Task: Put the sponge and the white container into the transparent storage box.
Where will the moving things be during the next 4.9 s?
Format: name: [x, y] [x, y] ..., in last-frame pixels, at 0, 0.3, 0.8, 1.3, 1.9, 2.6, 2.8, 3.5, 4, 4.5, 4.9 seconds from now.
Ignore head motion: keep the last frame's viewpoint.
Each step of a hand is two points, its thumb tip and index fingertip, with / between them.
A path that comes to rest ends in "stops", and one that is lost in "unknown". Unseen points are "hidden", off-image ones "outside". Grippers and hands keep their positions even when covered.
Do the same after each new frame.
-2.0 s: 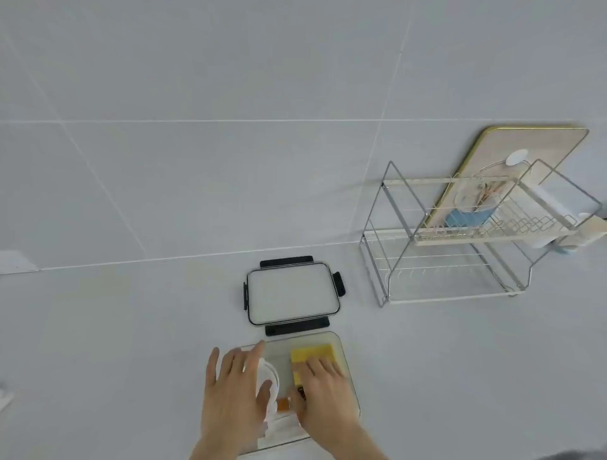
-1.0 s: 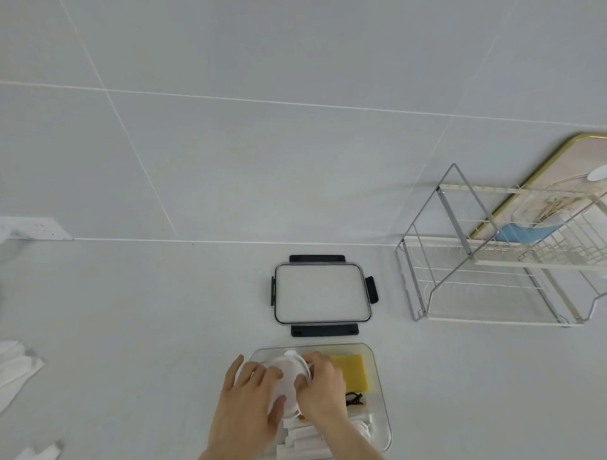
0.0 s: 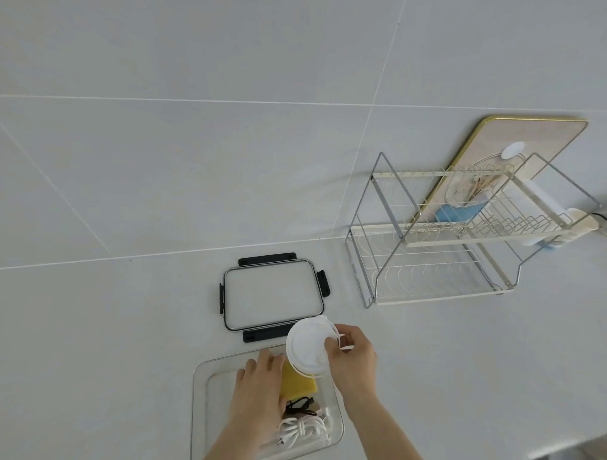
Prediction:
yellow and green sponge: [297, 379] [278, 379] [237, 396] [233, 387] stops
round white container: [313, 345] [304, 347] [289, 361] [291, 371] [298, 373] [302, 378] [303, 376] [299, 378] stops
bundled black cable: [300, 408] [300, 408] [300, 408] [300, 408] [300, 408] hidden hidden [294, 406] [279, 405] [239, 419] [223, 442]
left hand: [282, 394]/[283, 357] [264, 413]/[268, 390] outside/[223, 425] [200, 444]/[223, 405] [287, 374]/[274, 358] [291, 384]/[280, 372] [288, 375]/[277, 366] [279, 404]/[276, 386] [269, 405]/[269, 383] [222, 435]/[231, 420] outside/[203, 443]
right hand: [332, 341]/[330, 329] [323, 341]/[322, 331] [307, 353]/[307, 342] [309, 361]/[311, 351] [312, 362]/[317, 348] [328, 368]/[327, 357] [328, 367]/[326, 357] [294, 401]/[290, 384] [291, 396]/[289, 381] [292, 403]/[293, 386] [293, 404]/[290, 384]

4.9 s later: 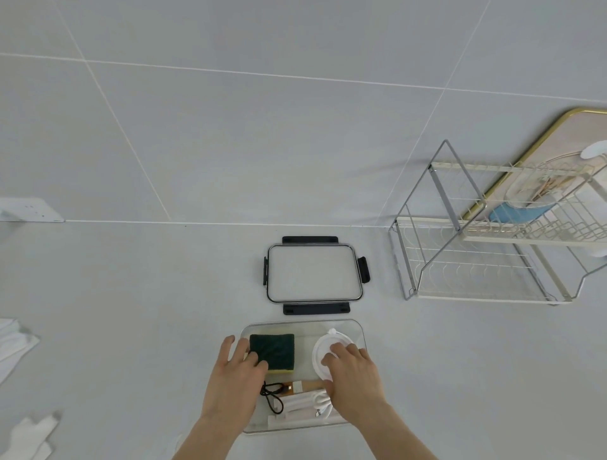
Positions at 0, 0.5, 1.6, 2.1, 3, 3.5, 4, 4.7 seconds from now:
transparent storage box: [303, 376] [303, 376] [303, 376] [303, 376] [303, 376] [305, 375] [308, 371] [307, 358]
bundled black cable: [272, 395] [266, 393] [266, 393] [266, 393] [287, 391] [274, 382] stops
coiled white cable: [323, 405] [324, 405] [281, 395] [275, 408] [284, 411] [271, 401] stops
left hand: [235, 412]/[246, 396] [264, 376]/[271, 355] [235, 378]/[265, 346] [255, 393]/[271, 368] [286, 392]/[287, 382] [257, 339]/[240, 324] [263, 326]/[250, 313] [260, 302]/[248, 290]
right hand: [328, 377]/[326, 359] [341, 399]/[314, 384] [284, 399]/[286, 379] [300, 381]/[277, 376] [312, 394]/[300, 381] [350, 356]/[367, 331] [343, 362]/[363, 341] [361, 308]/[377, 303]

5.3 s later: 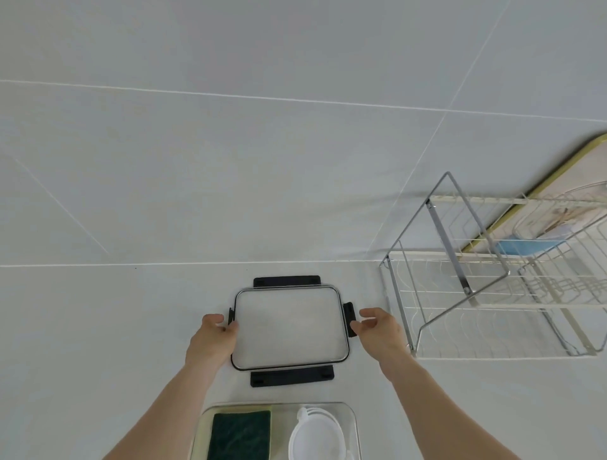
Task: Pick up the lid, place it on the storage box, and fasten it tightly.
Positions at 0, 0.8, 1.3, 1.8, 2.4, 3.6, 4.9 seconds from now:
clear lid with black latches: [289, 327] [284, 305] [251, 340] [266, 452] outside outside outside
left hand: [234, 321]/[221, 318] [200, 308]/[214, 294] [131, 350]/[136, 340] outside/[157, 447] outside outside outside
right hand: [354, 322]/[360, 314] [364, 314]/[350, 314] [367, 343]/[353, 331] [366, 431]/[365, 427] outside outside outside/[372, 449]

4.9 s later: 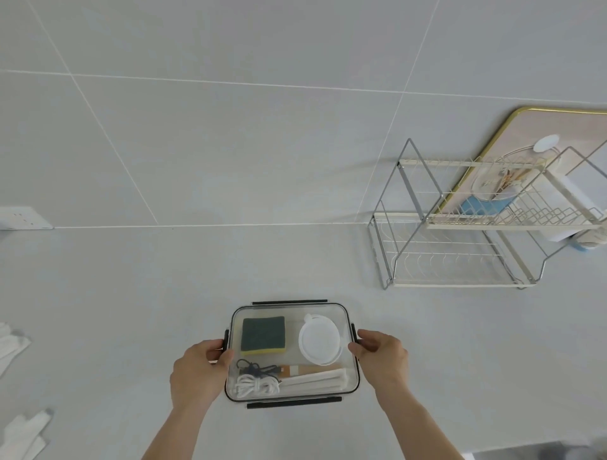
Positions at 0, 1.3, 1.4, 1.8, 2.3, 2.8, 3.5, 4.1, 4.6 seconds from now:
clear lid with black latches: [292, 352] [292, 351] [292, 351] [292, 351] [293, 351] [291, 345] [293, 339] stops
left hand: [229, 351]/[227, 344] [229, 356]/[225, 346] [228, 356]/[228, 347] [230, 354]/[233, 347] [282, 380]/[269, 334] [297, 413]/[292, 350] [300, 404]/[294, 348] [264, 294]/[264, 291] [262, 294]/[264, 293]
right hand: [352, 347]/[359, 334] [354, 341]/[352, 351] [352, 342]/[350, 347] [351, 344]/[348, 348] [334, 329]/[343, 302] [293, 320]/[295, 287] [293, 313]/[291, 286] [305, 300]/[308, 286] [304, 299]/[308, 285]

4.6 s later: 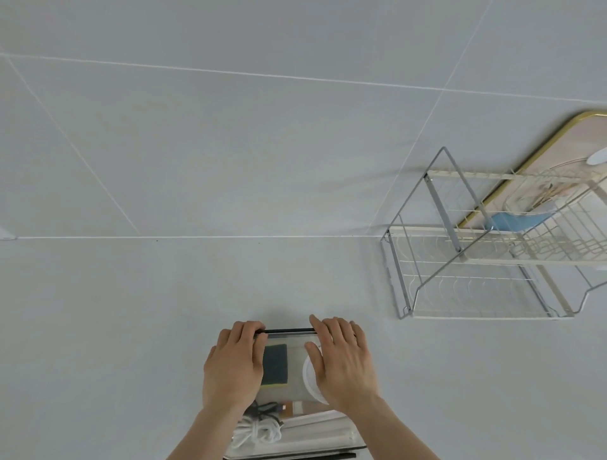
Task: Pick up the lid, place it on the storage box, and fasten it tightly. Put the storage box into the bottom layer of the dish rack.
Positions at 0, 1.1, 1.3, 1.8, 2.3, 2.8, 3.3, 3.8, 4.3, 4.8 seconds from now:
yellow and green sponge: [270, 366] [262, 363] [265, 348] [334, 326] [461, 324] [461, 274] [448, 259] [446, 254] [452, 256] [464, 257]
round white container: [316, 377] [327, 368] [334, 355] [409, 342] [525, 340] [513, 286] [494, 266] [491, 260] [499, 264] [505, 266]
transparent storage box: [293, 396] [294, 387] [298, 374] [371, 358] [499, 351] [490, 292] [477, 274] [472, 267] [478, 270] [481, 271]
clear lid with black latches: [293, 394] [294, 393] [298, 380] [377, 365] [516, 353] [503, 289] [485, 270] [478, 264] [481, 267] [481, 269]
bundled black cable: [265, 412] [261, 407] [260, 393] [324, 371] [460, 365] [460, 305] [448, 288] [448, 282] [452, 284] [463, 285]
coiled white cable: [256, 432] [259, 422] [262, 409] [324, 387] [461, 379] [466, 321] [451, 300] [447, 292] [453, 295] [464, 294]
left hand: [259, 334]/[261, 329] [255, 405]/[231, 404] [256, 389]/[231, 386] [323, 366]/[285, 349] [484, 367]/[450, 343] [480, 313]/[450, 280] [459, 296]/[431, 281] [443, 288]/[428, 262] [444, 291]/[426, 272] [444, 286]/[409, 264]
right hand: [310, 341]/[314, 320] [336, 405]/[355, 386] [344, 391]/[364, 373] [432, 384]/[449, 369] [573, 358]/[568, 357] [553, 294]/[547, 293] [524, 272]/[521, 275] [517, 273]/[526, 258] [524, 276]/[527, 265] [539, 283]/[552, 274]

